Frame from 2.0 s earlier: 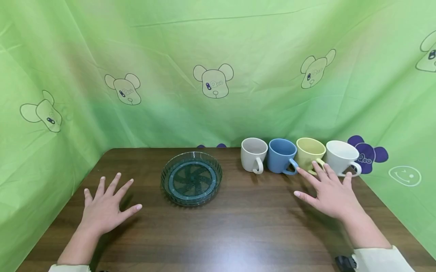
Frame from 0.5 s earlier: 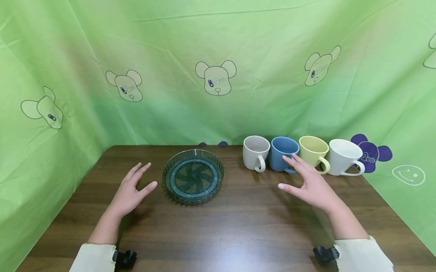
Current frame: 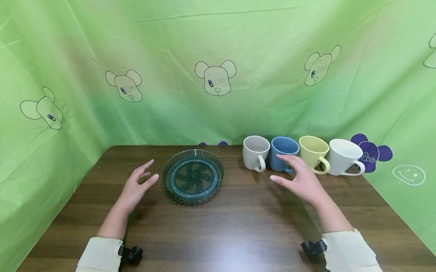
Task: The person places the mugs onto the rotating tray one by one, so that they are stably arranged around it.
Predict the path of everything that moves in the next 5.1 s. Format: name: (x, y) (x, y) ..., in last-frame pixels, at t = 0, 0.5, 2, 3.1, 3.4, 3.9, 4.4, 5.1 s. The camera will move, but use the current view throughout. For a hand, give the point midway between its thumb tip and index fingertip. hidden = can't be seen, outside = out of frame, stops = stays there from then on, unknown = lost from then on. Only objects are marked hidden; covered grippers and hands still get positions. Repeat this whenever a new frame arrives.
left hand: (166, 167) (171, 168) (178, 173) stops
right hand: (286, 167) (280, 164) (272, 164) (273, 163) (273, 164) (274, 165) (274, 165) (269, 162)

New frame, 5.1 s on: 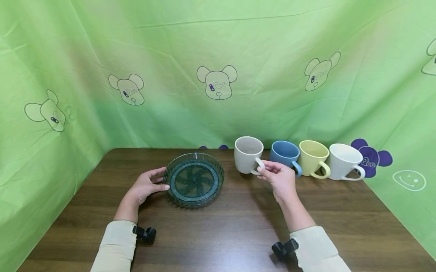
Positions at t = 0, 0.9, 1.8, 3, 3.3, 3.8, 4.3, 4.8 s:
light gray mug: (249, 154) (240, 152) (229, 148) (213, 147) (210, 147) (204, 148) (201, 150) (199, 151)
right hand: (270, 165) (264, 162) (253, 158) (239, 155) (236, 154) (230, 154) (226, 156) (223, 156)

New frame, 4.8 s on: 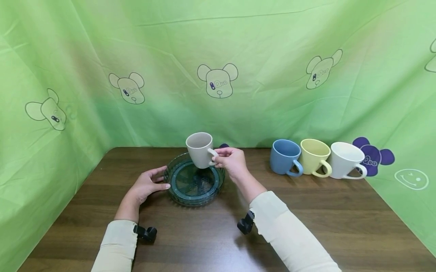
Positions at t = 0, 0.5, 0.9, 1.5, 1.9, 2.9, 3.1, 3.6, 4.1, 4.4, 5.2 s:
right hand: (224, 155) (224, 156) (225, 157) (228, 156) (231, 157) (232, 156) (233, 156) (235, 158) (239, 159) (244, 159) (258, 156)

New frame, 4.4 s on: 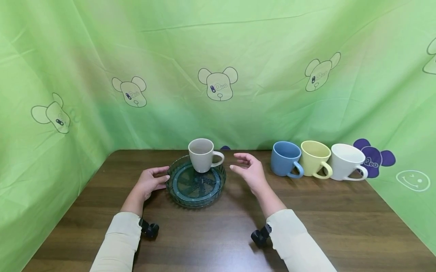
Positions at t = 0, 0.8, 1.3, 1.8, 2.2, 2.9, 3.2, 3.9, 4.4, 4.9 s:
left hand: (181, 172) (180, 174) (180, 175) (181, 175) (181, 176) (180, 177) (180, 178) (181, 179) stops
right hand: (244, 161) (258, 158) (270, 159) (276, 164) (283, 165) (294, 169) (299, 170) (310, 170) stops

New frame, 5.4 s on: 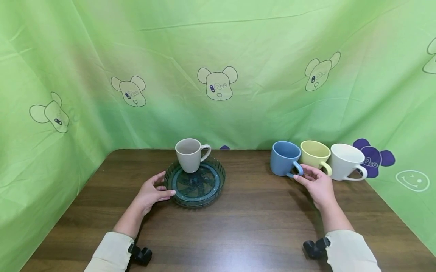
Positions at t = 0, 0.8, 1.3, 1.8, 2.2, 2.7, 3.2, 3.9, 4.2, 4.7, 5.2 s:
blue mug: (285, 158) (285, 158) (285, 158) (281, 158) (282, 161) (279, 163) (274, 164) (266, 164) (260, 163) (253, 161) (247, 159)
left hand: (182, 182) (178, 176) (177, 173) (178, 174) stops
right hand: (307, 170) (308, 171) (306, 170) (305, 171) (307, 174) (305, 176) (300, 178) (292, 180) (288, 179) (281, 177) (275, 173)

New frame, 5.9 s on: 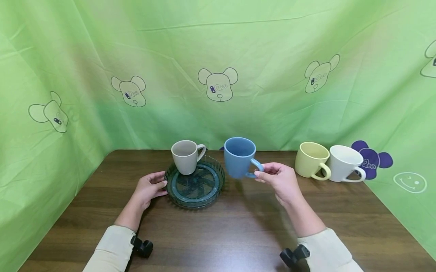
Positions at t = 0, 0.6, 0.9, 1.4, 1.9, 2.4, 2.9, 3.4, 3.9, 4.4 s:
blue mug: (239, 157) (231, 155) (226, 155) (222, 153) (216, 150) (214, 150) (211, 154) (210, 160) stops
right hand: (267, 171) (258, 168) (254, 166) (249, 164) (244, 161) (239, 162) (235, 165) (234, 171) (234, 173) (233, 166)

